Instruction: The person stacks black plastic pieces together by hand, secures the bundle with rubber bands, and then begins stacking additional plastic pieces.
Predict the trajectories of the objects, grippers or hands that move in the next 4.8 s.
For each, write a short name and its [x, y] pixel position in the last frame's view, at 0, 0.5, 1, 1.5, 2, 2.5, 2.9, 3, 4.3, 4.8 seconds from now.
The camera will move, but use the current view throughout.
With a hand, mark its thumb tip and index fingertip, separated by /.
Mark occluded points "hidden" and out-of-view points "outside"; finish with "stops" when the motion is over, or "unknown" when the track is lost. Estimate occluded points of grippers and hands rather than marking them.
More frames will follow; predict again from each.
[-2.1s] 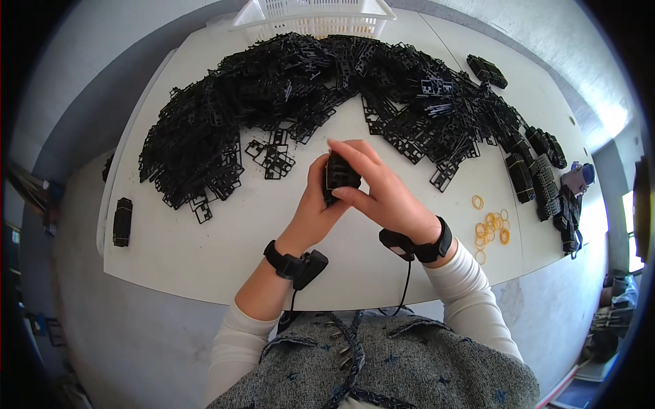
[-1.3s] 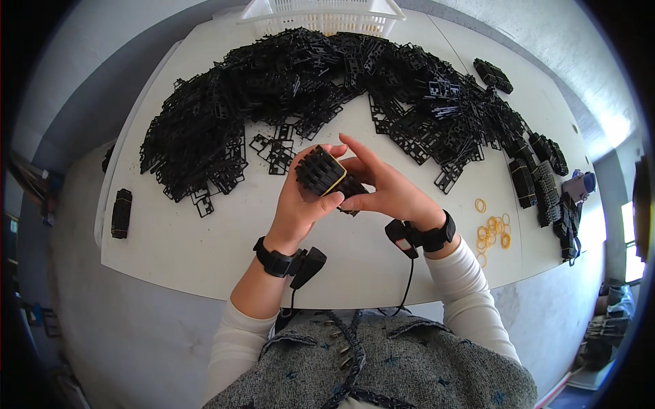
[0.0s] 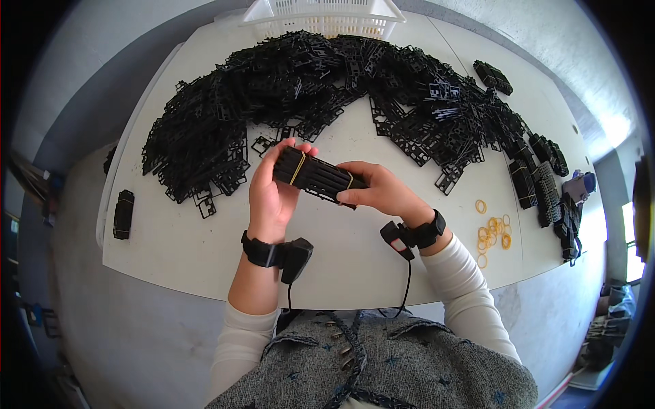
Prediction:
rubber-banded bundle of black plastic pieces: [319, 178] [326, 178] [344, 192] [497, 154] [522, 201] stops
loose stack of black plastic frames: hidden hidden hidden hidden hidden hidden hidden hidden [329, 176] [340, 183]
left hand: [275, 145]/[295, 141] [293, 154]/[297, 150] [320, 168]/[316, 156] [327, 168]/[334, 159] [330, 169]/[339, 168] [332, 171]/[341, 173] [334, 173]/[344, 174] [336, 172]/[349, 174] [319, 163]/[342, 164] [340, 177]/[353, 172]
right hand: [339, 200]/[334, 170] [341, 196]/[341, 161] [361, 217]/[357, 175] [494, 177]/[504, 147] [472, 163]/[478, 140] [450, 147]/[457, 136] [464, 138]/[458, 128] [446, 142]/[438, 131] [379, 196]/[366, 163] [379, 165]/[380, 146]

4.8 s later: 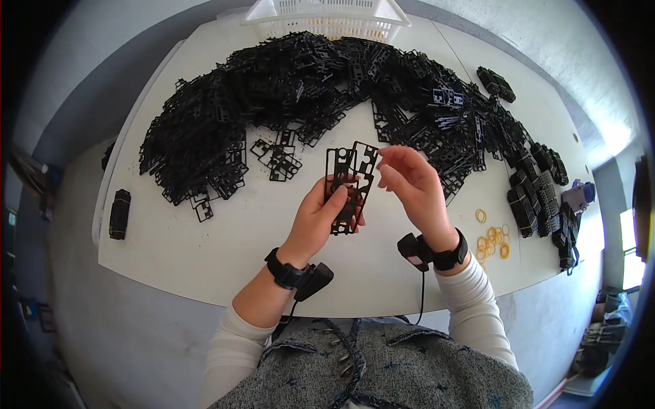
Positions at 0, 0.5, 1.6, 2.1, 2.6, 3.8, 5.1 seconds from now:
loose stack of black plastic frames: [341, 191] [353, 198] [360, 202] [359, 204] [357, 208] [339, 198] [356, 210]
black plastic frame: [358, 182] [363, 198] hidden hidden hidden hidden hidden
black plastic frame: hidden hidden hidden hidden hidden [419, 137] [361, 212]
left hand: [341, 185]/[355, 180] [334, 187]/[359, 186] [351, 195]/[370, 195] [360, 203]/[369, 201] [367, 216]/[372, 211] [328, 178]/[360, 186] [327, 186]/[370, 205]
right hand: [382, 174]/[383, 154] [377, 177]/[380, 164] [374, 179]/[379, 164] [373, 187]/[368, 162] [376, 196]/[360, 166] [431, 150]/[433, 137] [371, 191]/[374, 180]

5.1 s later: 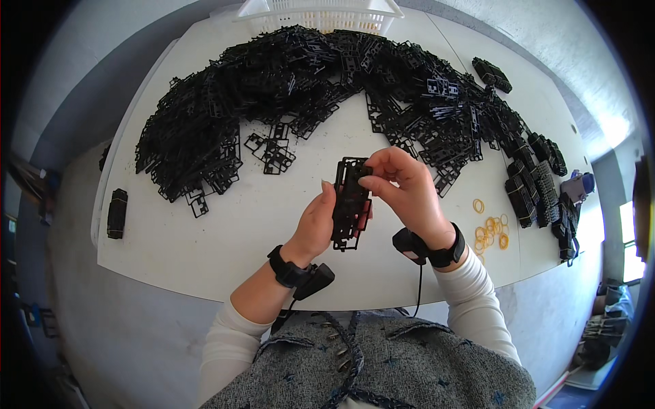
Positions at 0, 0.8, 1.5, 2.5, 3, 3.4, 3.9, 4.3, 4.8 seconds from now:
loose stack of black plastic frames: [349, 201] [353, 202] [348, 198] [332, 187] [317, 182] [319, 182] [326, 184] [317, 181] [323, 185]
black perforated plastic plate: hidden hidden hidden [403, 137] [371, 141] [376, 150] stops
black plastic frame: hidden hidden hidden hidden hidden [435, 154] [401, 159] [340, 192] [348, 199]
left hand: [319, 178]/[364, 196] [346, 189]/[369, 194] [339, 183]/[366, 192] [320, 169]/[351, 176] [314, 166]/[333, 165] [317, 166]/[336, 167] [317, 168]/[342, 170] [310, 169]/[335, 162] [336, 181]/[341, 171]
right hand: [363, 181]/[366, 170] [364, 182]/[365, 165] [358, 181]/[360, 164] [418, 142]/[428, 145] [394, 150]/[404, 148] [436, 168]/[438, 145] [397, 177]/[390, 147] [354, 239]/[342, 228] [358, 193]/[366, 194]

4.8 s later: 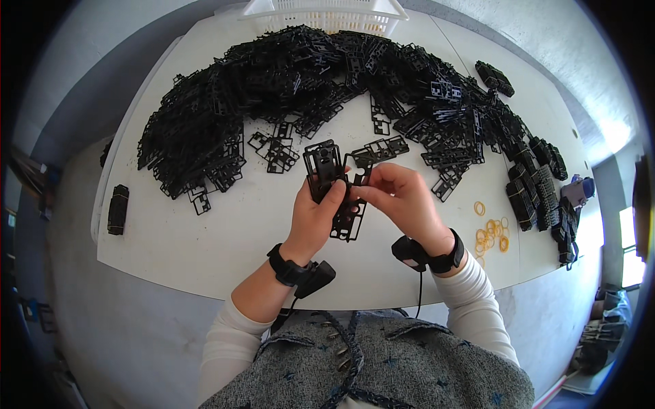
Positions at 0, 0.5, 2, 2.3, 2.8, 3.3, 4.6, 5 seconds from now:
loose stack of black plastic frames: [326, 184] [347, 196] [353, 198] [354, 199] [354, 206] [341, 194] [313, 181] [310, 179]
black plastic frame: hidden hidden hidden hidden hidden [438, 157] [342, 164] [345, 156]
left hand: [339, 181]/[344, 171] [314, 178]/[364, 186] [358, 196]/[368, 187] [358, 200]/[373, 196] [359, 208]/[375, 215] [339, 179]/[368, 192] [323, 167]/[342, 164] [327, 174]/[330, 159]
right hand: [362, 193]/[369, 194] [365, 193]/[373, 197] [368, 194]/[377, 191] [371, 180]/[372, 160] [364, 199]/[357, 181] [434, 168]/[435, 143] [366, 202]/[366, 198] [373, 186]/[375, 184]

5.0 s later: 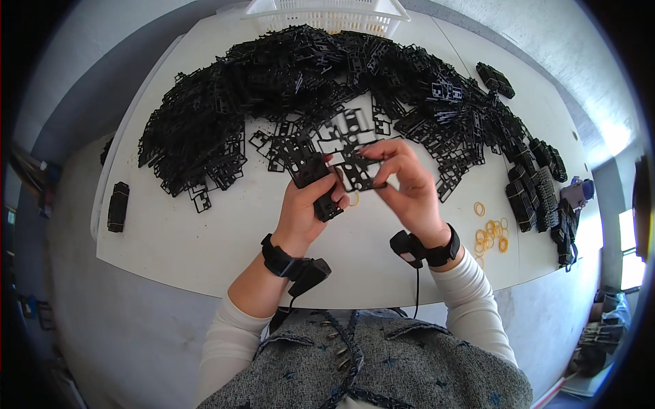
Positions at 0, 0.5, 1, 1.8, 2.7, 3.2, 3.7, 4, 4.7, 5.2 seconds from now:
loose stack of black plastic frames: [311, 178] [305, 174] [322, 182] [312, 176] [337, 186] [344, 191] [351, 197] [354, 200] [344, 191] [342, 189]
black plastic frame: [347, 155] [349, 185] [356, 188] [342, 164] [357, 198] [359, 198] hidden hidden hidden hidden
black plastic frame: hidden hidden hidden hidden hidden hidden hidden hidden [419, 151] [418, 136]
left hand: [328, 173]/[332, 157] [326, 172]/[322, 156] [338, 180]/[335, 172] [327, 174]/[331, 159] [335, 197]/[361, 186] [347, 205]/[365, 195] [352, 199]/[372, 199] [348, 193]/[376, 207] [333, 172]/[363, 184] [330, 170]/[361, 182]
right hand: [374, 186]/[377, 183] [392, 168]/[389, 151] [360, 196]/[355, 177] [376, 194]/[369, 200] [367, 180]/[365, 187] [368, 181]/[374, 180] [370, 181]/[375, 169] [365, 183]/[363, 159] [421, 146]/[427, 142] [428, 136]/[425, 133]

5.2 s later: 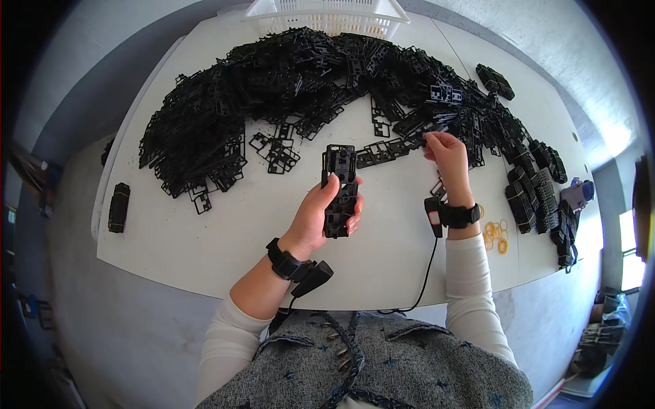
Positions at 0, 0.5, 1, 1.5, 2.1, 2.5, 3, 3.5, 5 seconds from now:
loose stack of black plastic frames: [340, 191] [323, 180] [340, 191] [343, 191] [354, 198] [317, 178] [327, 182] [336, 185] [347, 199]
black plastic frame: [417, 138] [346, 182] [363, 201] [369, 204] [370, 198] [370, 156] [371, 199] [372, 192] hidden
left hand: [328, 172]/[359, 184] [337, 179]/[341, 166] [352, 198]/[363, 186] [340, 190]/[364, 187] [332, 178]/[372, 201] [315, 172]/[338, 160] [345, 190]/[344, 169] [329, 193]/[352, 179] [349, 214]/[369, 200]
right hand: [426, 137]/[424, 135] [363, 207]/[354, 197] [374, 179]/[366, 153] [384, 172]/[378, 155] [384, 169]/[377, 157] [402, 146]/[399, 130] [370, 189]/[369, 179] [380, 173]/[377, 176] [365, 177]/[364, 141]

